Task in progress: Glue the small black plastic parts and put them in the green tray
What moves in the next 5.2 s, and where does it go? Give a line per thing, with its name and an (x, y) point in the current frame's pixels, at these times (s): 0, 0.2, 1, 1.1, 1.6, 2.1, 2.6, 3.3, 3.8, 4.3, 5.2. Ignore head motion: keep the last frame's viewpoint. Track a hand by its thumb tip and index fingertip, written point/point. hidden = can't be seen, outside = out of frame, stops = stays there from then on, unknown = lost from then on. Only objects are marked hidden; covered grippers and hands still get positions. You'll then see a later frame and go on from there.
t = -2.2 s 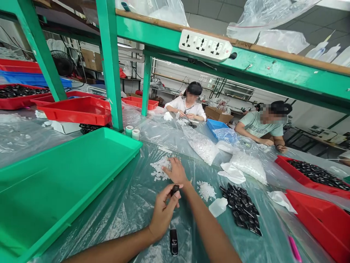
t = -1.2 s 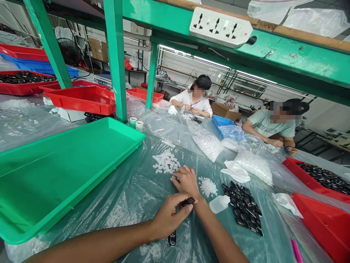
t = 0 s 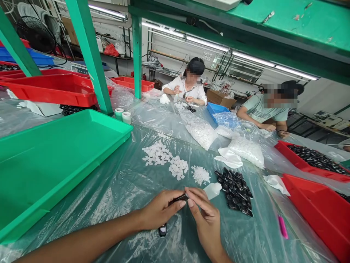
black plastic shell: (178, 199) (179, 197) (178, 194) (178, 195) (178, 202) (180, 201) (184, 207) (185, 203) (183, 204) (185, 201) (179, 242)
translucent glue bottle: (212, 191) (212, 191) (217, 189) (220, 189) stops
small white plastic insert: hidden hidden hidden hidden hidden (195, 197) (193, 208) (192, 203) (190, 204) hidden hidden
left hand: (188, 202)/(189, 211) (187, 200)/(188, 211) (185, 196)/(191, 190) (185, 197)/(192, 192) (187, 204)/(192, 198) (189, 204)/(193, 207) (192, 211)/(187, 221) (191, 206)/(186, 217) (191, 207)/(183, 218) (187, 193)/(190, 209) (192, 232)/(200, 224)
right hand: (190, 201)/(186, 191) (190, 202)/(185, 190) (214, 189)/(236, 172) (216, 189)/(239, 173) (198, 184)/(194, 185) (198, 195)/(195, 200) (196, 203)/(195, 211) (196, 199)/(193, 204) (193, 200)/(190, 202) (196, 196)/(191, 195) (237, 179)/(233, 172)

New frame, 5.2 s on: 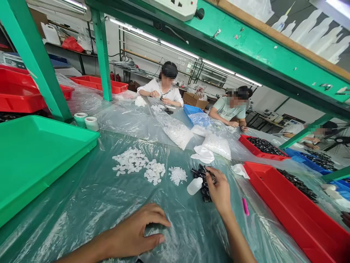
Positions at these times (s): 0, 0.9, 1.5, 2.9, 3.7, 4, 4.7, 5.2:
black plastic shell: (211, 176) (190, 186) (165, 209) (155, 205) (153, 200) (156, 200) (158, 206) (155, 205)
translucent glue bottle: (195, 186) (195, 186) (195, 186) (195, 186) (195, 187) (192, 187) (184, 195) (181, 201)
left hand: (166, 239)/(174, 228) (163, 211)/(168, 194) (157, 211)/(162, 205) (159, 203)/(161, 204) (149, 186)/(164, 192) (161, 205)/(167, 196) (162, 214)/(164, 204) (161, 210)/(163, 203)
right hand: (208, 175)/(205, 169) (191, 191)/(189, 184) (176, 213)/(168, 201) (169, 201)/(164, 194) (193, 191)/(195, 180) (190, 191)/(191, 182) (189, 191)/(182, 187) (183, 195)/(177, 196)

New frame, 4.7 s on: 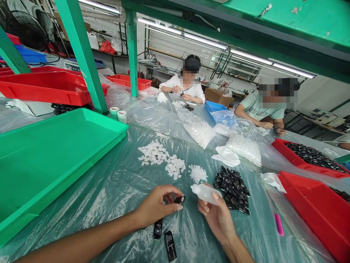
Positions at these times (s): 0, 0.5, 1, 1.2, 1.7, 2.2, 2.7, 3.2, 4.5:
translucent glue bottle: (207, 194) (203, 199) (204, 202) (203, 203) (203, 203) (201, 208) stops
right hand: (212, 191)/(204, 186) (205, 194)/(198, 193) (204, 200)/(200, 194) (204, 200)/(200, 195) (204, 202)/(201, 196) (201, 208)/(199, 199) stops

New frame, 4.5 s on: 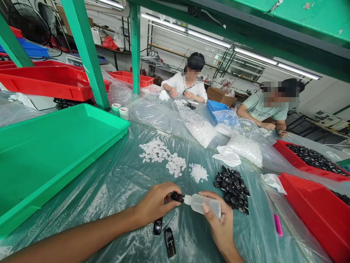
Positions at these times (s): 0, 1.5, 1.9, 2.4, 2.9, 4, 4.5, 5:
black plastic shell: (177, 197) (177, 198) (176, 196) (175, 189) (175, 190) stops
translucent glue bottle: (204, 205) (204, 205) (202, 205) (205, 195) (207, 186) (203, 191) (202, 193) (206, 194)
left hand: (181, 202)/(183, 199) (181, 204)/(185, 196) (181, 200)/(182, 199) (181, 194)/(179, 190) (180, 195)/(179, 188) (180, 197)/(181, 193) (180, 199)/(182, 193) (180, 198)/(179, 195)
right hand: (203, 205)/(201, 197) (202, 203)/(201, 196) (201, 205)/(199, 197) (212, 190)/(202, 186) (209, 192)/(204, 179) (201, 196)/(204, 184) (200, 196)/(204, 186) (211, 195)/(204, 184)

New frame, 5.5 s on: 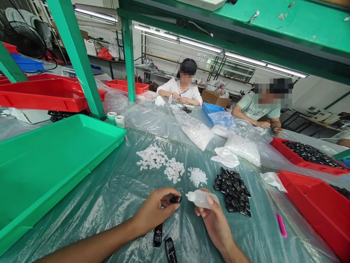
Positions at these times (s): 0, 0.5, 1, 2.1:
translucent glue bottle: (203, 199) (201, 202) (202, 206) (202, 206)
right hand: (208, 195)/(201, 191) (202, 198)/(198, 197) (201, 201)/(199, 198) (201, 205)/(201, 200)

